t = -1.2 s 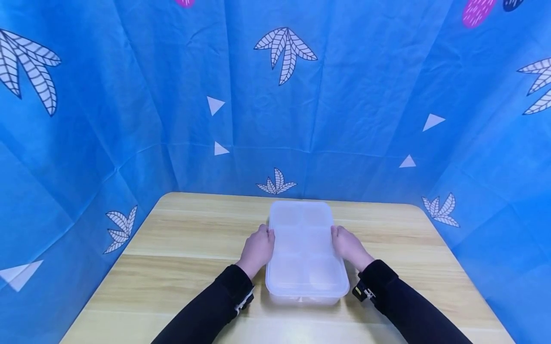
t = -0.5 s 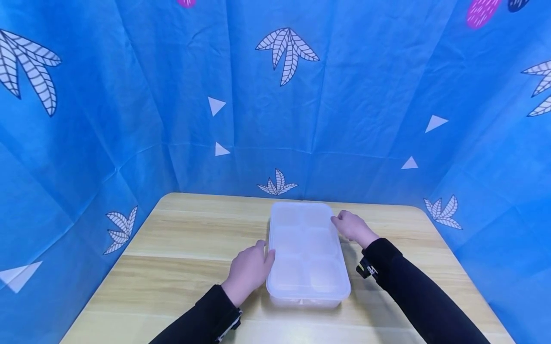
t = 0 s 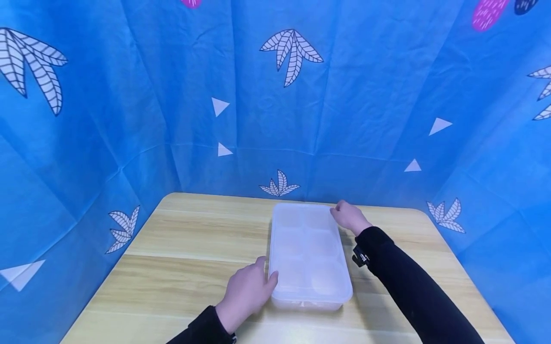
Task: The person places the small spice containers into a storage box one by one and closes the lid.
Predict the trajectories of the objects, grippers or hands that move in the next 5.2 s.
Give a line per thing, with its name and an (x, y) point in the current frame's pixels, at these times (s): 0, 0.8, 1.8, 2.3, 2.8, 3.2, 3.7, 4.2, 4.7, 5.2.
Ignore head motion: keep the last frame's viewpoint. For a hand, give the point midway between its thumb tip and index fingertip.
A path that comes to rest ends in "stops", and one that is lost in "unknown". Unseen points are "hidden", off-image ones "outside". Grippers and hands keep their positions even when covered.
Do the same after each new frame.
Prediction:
left hand: (265, 267) (266, 282) (245, 252) (247, 235) (252, 223) (255, 220) (251, 218) (247, 236) stops
right hand: (328, 211) (321, 208) (349, 232) (357, 253) (358, 267) (358, 275) (359, 270) (351, 248) (350, 245) (350, 242)

